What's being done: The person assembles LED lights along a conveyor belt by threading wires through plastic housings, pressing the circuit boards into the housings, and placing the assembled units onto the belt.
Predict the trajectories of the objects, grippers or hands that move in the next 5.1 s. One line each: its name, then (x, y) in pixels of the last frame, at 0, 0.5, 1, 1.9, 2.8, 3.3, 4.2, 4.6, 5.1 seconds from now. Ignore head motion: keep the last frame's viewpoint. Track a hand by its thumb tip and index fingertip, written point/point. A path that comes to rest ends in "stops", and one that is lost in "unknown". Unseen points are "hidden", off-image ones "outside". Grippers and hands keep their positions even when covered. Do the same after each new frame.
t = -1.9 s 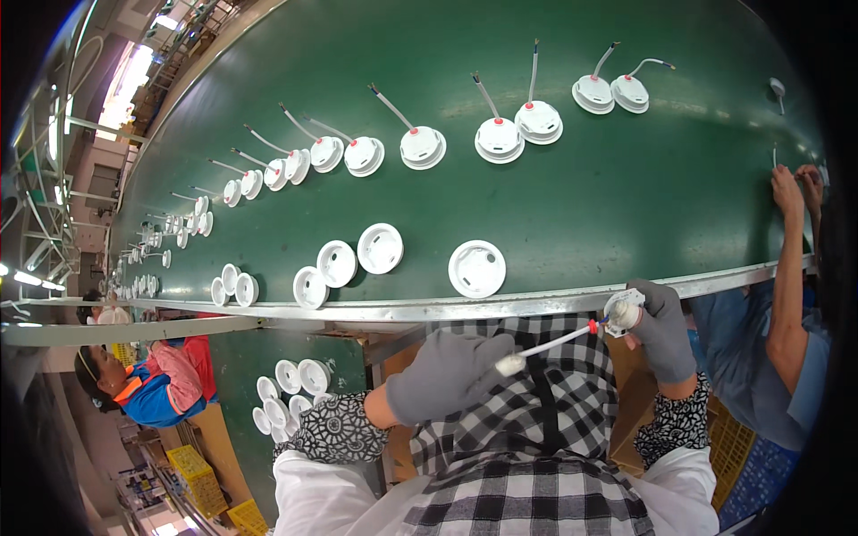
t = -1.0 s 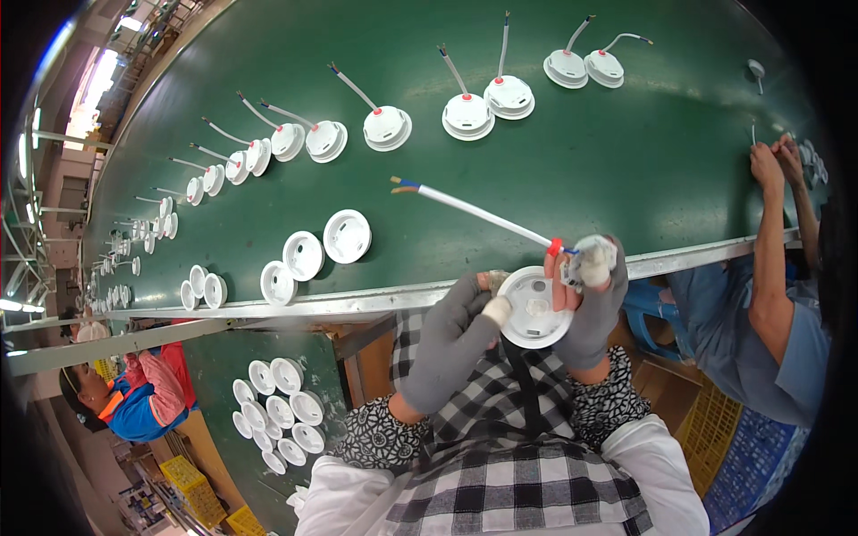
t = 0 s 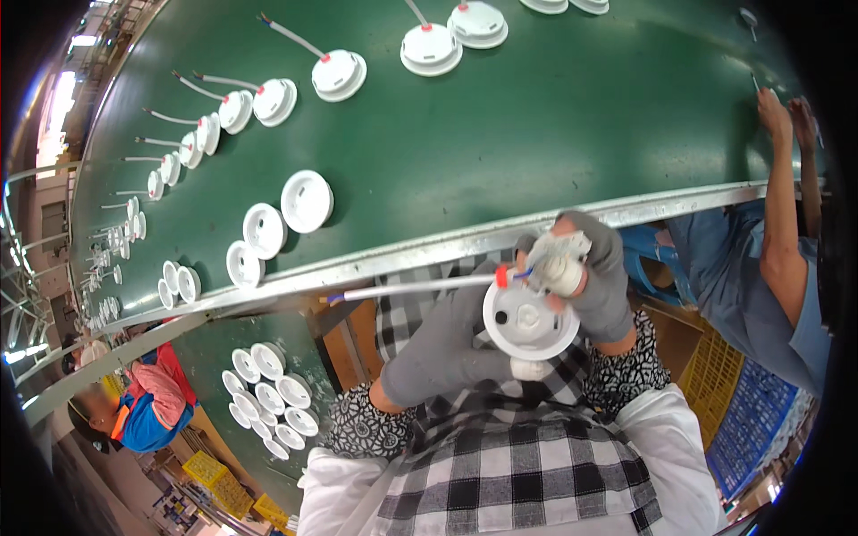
LED circuit board with white wire: (555, 259) (615, 303) (571, 358) (482, 323) (492, 347) hidden hidden hidden (479, 406)
round white plastic housing: (531, 315) (421, 274) (416, 285) (468, 304) (480, 329) (498, 350) (516, 427) (515, 395) (479, 405)
left hand: (530, 373)/(526, 287) (462, 303)/(388, 246) (443, 302)/(373, 264) (486, 336)/(439, 265) (445, 352)/(462, 337) (474, 387)/(475, 368) (475, 411)/(460, 452) (466, 389)/(450, 363) (499, 447)/(478, 362)
right hand: (540, 272)/(532, 258) (602, 313)/(599, 304) (538, 366)/(553, 338) (463, 357)/(481, 249) (482, 362)/(508, 276) (505, 401)/(467, 318) (517, 461)/(502, 404) (499, 418)/(504, 376) (518, 431)/(498, 408)

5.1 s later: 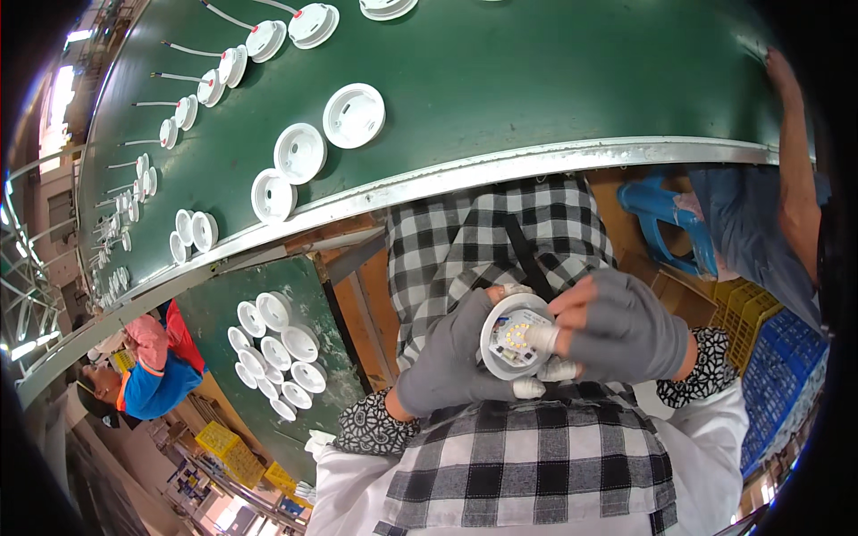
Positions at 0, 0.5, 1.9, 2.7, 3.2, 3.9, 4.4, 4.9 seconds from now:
LED circuit board with white wire: (517, 336) (519, 355) (504, 338) (487, 312) (488, 333) (484, 304) (486, 309) (492, 309)
round white plastic housing: (517, 336) (522, 346) (514, 329) (495, 305) (502, 322) (499, 293) (501, 297) (507, 299)
left hand: (538, 388)/(515, 288) (525, 417)/(525, 313) (494, 335)/(512, 300) (490, 324)/(496, 277) (508, 388)/(501, 298) (521, 350)/(471, 265) (524, 352)/(485, 270) (524, 355)/(477, 266)
right hand: (560, 367)/(544, 333) (562, 380)/(540, 374) (528, 365)/(516, 292) (509, 317)/(503, 311) (497, 332)/(493, 326) (508, 314)/(493, 284) (506, 310)/(491, 281) (508, 300)/(496, 285)

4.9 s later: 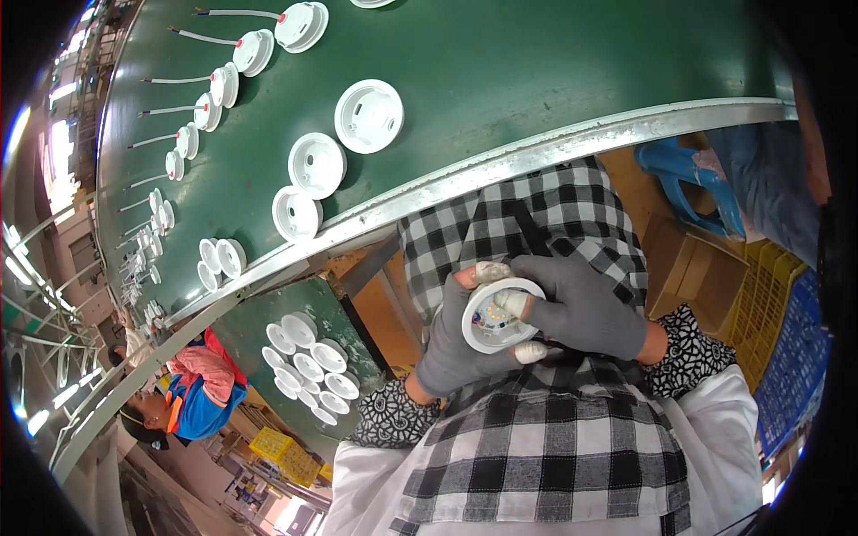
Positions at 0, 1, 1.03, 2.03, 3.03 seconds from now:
LED circuit board with white wire: (500, 314) (640, 13) (633, 7) hidden hidden
round white plastic housing: (503, 315) (647, 9) (637, 2) hidden hidden
round white plastic housing: (369, 115) (369, 115) (369, 115) (369, 115) (333, 140)
left hand: (538, 356)/(483, 269) (435, 265)/(395, 220) (443, 268)/(404, 223) (327, 205)/(269, 171) (385, 341)/(345, 330)
right hand: (512, 306)/(501, 289) (655, 37)/(652, 51) (650, 22)/(648, 36) (560, 40)/(554, 38) (387, 149)/(342, 74)

